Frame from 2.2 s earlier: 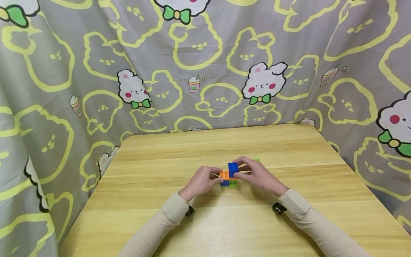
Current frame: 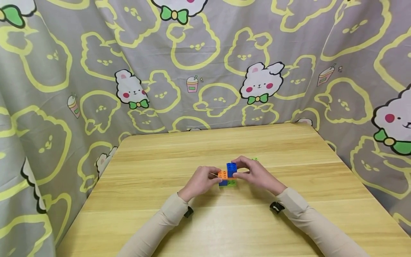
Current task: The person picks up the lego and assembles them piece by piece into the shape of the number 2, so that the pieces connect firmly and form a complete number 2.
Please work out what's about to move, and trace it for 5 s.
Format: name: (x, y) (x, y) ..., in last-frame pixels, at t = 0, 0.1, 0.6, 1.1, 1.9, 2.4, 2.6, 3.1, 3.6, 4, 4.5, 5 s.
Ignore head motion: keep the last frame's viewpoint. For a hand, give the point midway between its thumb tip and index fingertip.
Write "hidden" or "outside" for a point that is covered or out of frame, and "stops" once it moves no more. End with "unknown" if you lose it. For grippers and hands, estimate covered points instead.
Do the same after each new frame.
right hand: (232, 171) (232, 171) (232, 171) (232, 171) (232, 170) (232, 170) (232, 170) (232, 170) (232, 170) (233, 170) (242, 161) (256, 156)

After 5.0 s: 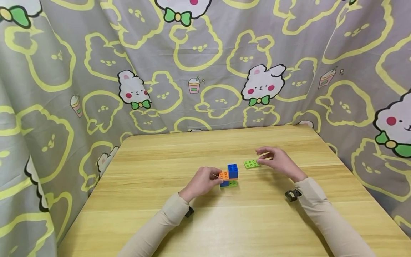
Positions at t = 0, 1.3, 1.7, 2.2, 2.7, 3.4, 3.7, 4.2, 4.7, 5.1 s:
flat green lego plate: (252, 163) (252, 163) (252, 164) (251, 165) (250, 164) (245, 156) (241, 154) (231, 159) (229, 163) (230, 166)
left hand: (224, 178) (224, 178) (224, 179) (224, 179) (224, 178) (222, 166) (221, 161) (224, 162) (223, 166) (224, 168)
right hand: (257, 157) (259, 164) (256, 163) (256, 165) (255, 164) (251, 158) (247, 157) (237, 162) (234, 166) (234, 168)

